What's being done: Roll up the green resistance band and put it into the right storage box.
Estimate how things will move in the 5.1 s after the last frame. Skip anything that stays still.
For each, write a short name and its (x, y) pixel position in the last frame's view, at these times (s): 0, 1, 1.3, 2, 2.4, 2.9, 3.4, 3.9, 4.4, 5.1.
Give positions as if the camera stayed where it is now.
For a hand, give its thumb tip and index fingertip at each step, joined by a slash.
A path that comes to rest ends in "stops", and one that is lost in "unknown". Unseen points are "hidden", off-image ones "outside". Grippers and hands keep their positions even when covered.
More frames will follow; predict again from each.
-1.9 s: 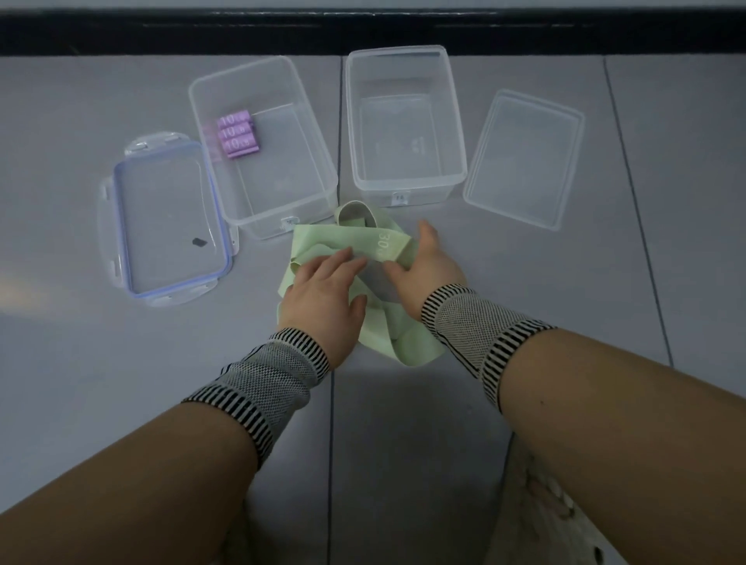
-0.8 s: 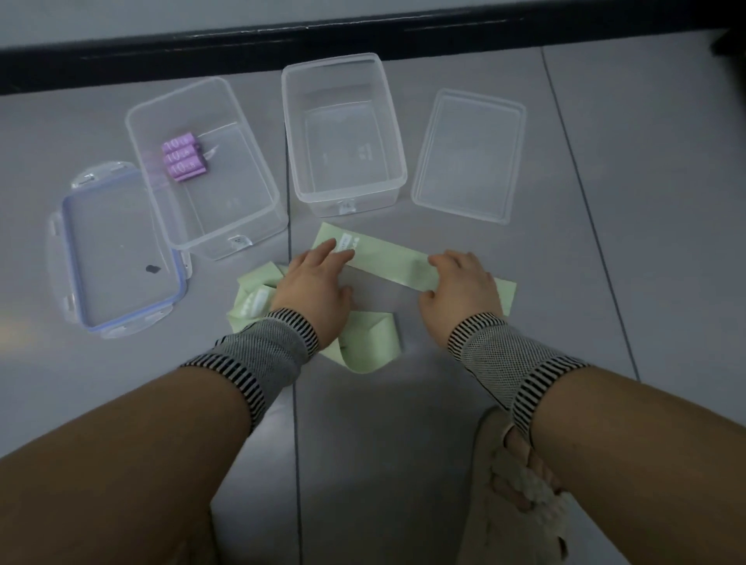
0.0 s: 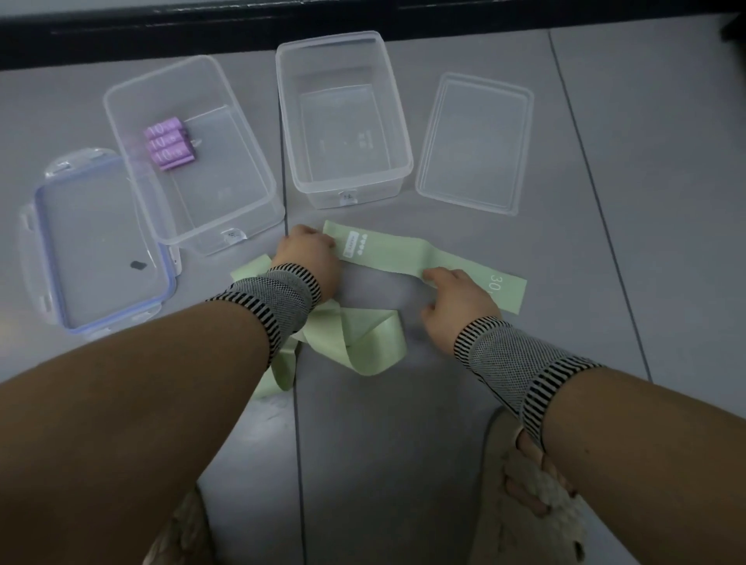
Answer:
light green resistance band: (422, 260) (422, 288) (342, 233) hidden hidden hidden hidden hidden hidden hidden
left hand: (325, 253)/(331, 238) (314, 276)/(314, 282) (321, 219)/(339, 191) unknown
right hand: (427, 301)/(425, 269) (333, 298)/(334, 294) (349, 220)/(341, 230) unknown

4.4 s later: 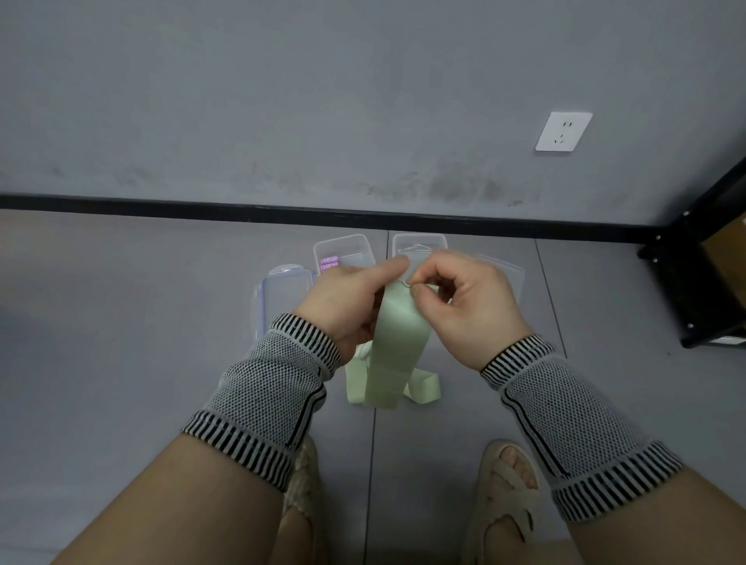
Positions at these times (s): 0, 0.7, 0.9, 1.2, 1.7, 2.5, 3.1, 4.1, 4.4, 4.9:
light green resistance band: (397, 339) (402, 329) (408, 328) (412, 330) (410, 325) (418, 332) (403, 315) (417, 317) (414, 306) (420, 324)
left hand: (405, 269)/(402, 289) (417, 268)/(411, 279) (416, 271)/(414, 277) (407, 282)/(415, 275) (412, 281)/(411, 275) (408, 282)/(409, 271) (410, 275)/(410, 267) (405, 265)/(409, 254) stops
right hand: (416, 285)/(412, 291) (415, 265)/(413, 278) (413, 274)/(420, 278) (415, 286)/(421, 279) (409, 283)/(414, 276) (414, 267)/(423, 275) (415, 273)/(425, 266) (426, 258)/(436, 258) (423, 259)/(433, 257) (418, 262)/(425, 261)

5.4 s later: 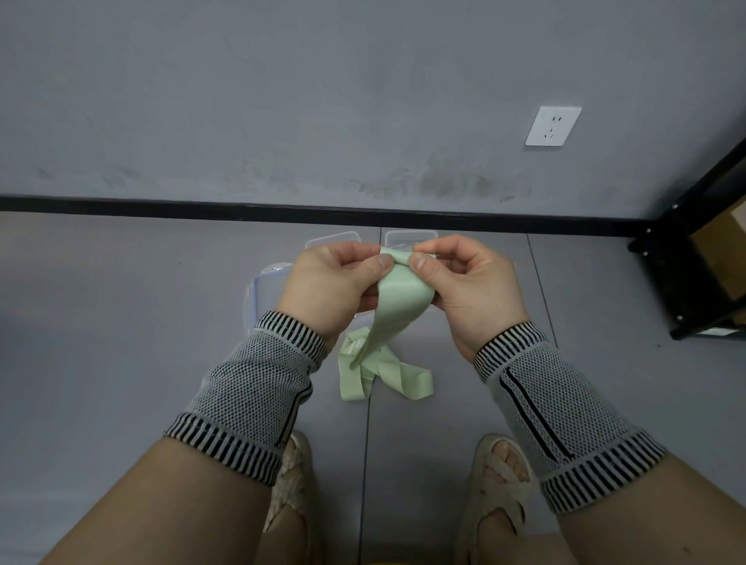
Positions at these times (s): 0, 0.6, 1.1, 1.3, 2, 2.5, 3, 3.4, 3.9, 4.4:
light green resistance band: (399, 297) (419, 283) (411, 299) (412, 282) (397, 295) (392, 305) (407, 293) (408, 302) (396, 297) (409, 292)
left hand: (387, 259)/(391, 255) (398, 280)/(401, 270) (401, 260)/(397, 271) (393, 258)/(388, 270) (398, 255)/(400, 246) (390, 262)/(388, 247) (396, 256)/(396, 248) (391, 266)/(393, 248) (390, 264)/(392, 248) (397, 269)/(399, 256)
right hand: (409, 259)/(415, 251) (435, 243)/(442, 242) (431, 243)/(439, 242) (428, 244)/(436, 241) (411, 264)/(417, 257) (409, 258)/(414, 245) (408, 260)/(416, 247) (410, 255)/(415, 250) (408, 265)/(413, 246) (422, 255)/(427, 246)

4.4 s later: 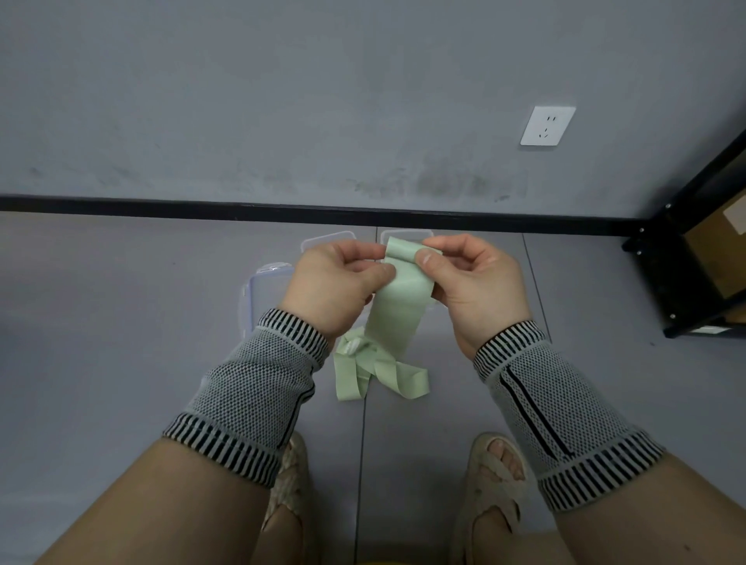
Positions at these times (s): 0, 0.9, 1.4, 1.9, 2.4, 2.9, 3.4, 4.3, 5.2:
light green resistance band: (403, 291) (393, 294) (387, 284) (373, 295) (377, 310) (382, 302) (381, 296) (387, 284) (372, 296)
left hand: (391, 269)/(393, 256) (382, 261)/(378, 247) (384, 249)/(390, 249) (367, 268)/(356, 246) (388, 276)/(365, 262) (386, 277)/(368, 266) (392, 277)/(375, 271) (373, 263)/(377, 268) (377, 266)/(367, 274)
right hand: (416, 255)/(421, 246) (404, 256)/(411, 237) (400, 269)/(413, 252) (380, 320)/(365, 253) (376, 334)/(367, 280) (383, 323)/(373, 269) (381, 317)/(370, 259) (408, 272)/(404, 259) (378, 324)/(372, 243)

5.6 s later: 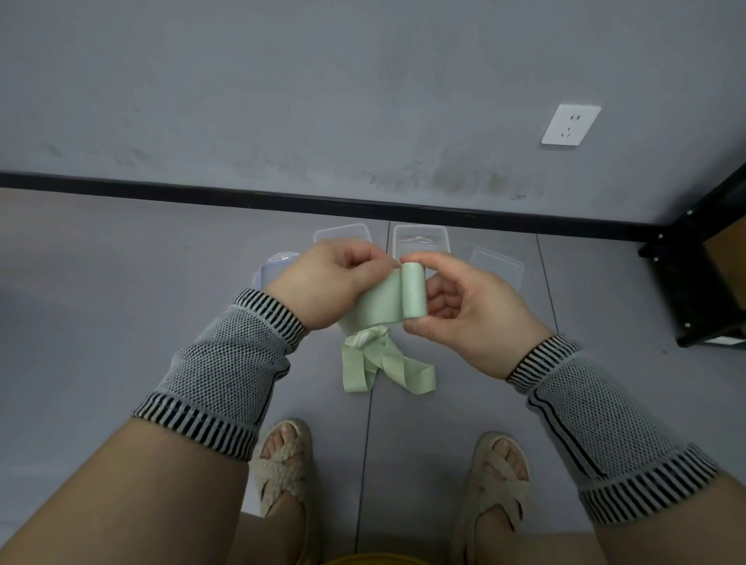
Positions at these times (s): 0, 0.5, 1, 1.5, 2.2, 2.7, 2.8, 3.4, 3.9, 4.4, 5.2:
light green resistance band: (399, 294) (401, 289) (403, 290) (396, 280) (411, 276) (412, 274) (412, 273) (404, 278) (405, 290) (408, 282) (400, 279)
left hand: (392, 264)/(402, 273) (386, 261)/(398, 266) (414, 265)/(399, 265) (405, 257)/(395, 259) (400, 255)/(405, 261) (419, 253)/(420, 240) (428, 256)/(426, 243) (405, 256)/(412, 251) (413, 273)/(398, 253) (390, 261)/(393, 247) (399, 260)/(391, 258)
right hand: (398, 324)/(397, 260) (415, 319)/(403, 258) (415, 308)/(390, 246) (405, 278)/(406, 258) (424, 272)/(428, 250) (412, 277)/(429, 250) (409, 278)/(426, 250) (415, 275)/(408, 255) (399, 323)/(394, 244) (410, 317)/(411, 251) (413, 286)/(408, 234)

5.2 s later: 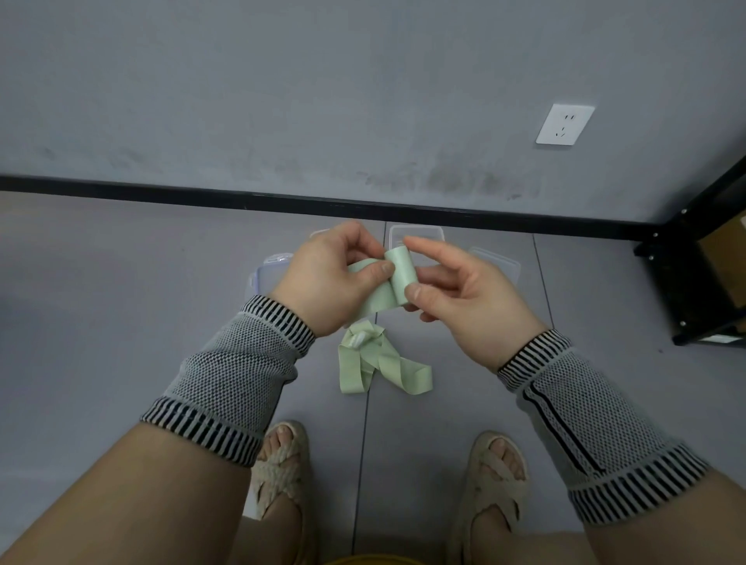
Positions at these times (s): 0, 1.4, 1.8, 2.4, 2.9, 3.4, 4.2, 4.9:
light green resistance band: (392, 280) (397, 283) (401, 283) (396, 281) (402, 274) (399, 267) (402, 269) (402, 258)
left hand: (391, 261)/(383, 258) (381, 268)/(383, 252) (398, 267)/(394, 255) (397, 269)/(391, 260) (408, 265)/(406, 250) (401, 260)/(390, 216) (411, 264)/(391, 222) (378, 255)/(370, 219)
right hand: (405, 286)/(400, 234) (398, 312)/(397, 251) (400, 308)/(390, 239) (406, 278)/(400, 241) (402, 281)/(408, 233) (394, 299)/(402, 233) (396, 299)/(396, 230) (401, 293)/(413, 236)

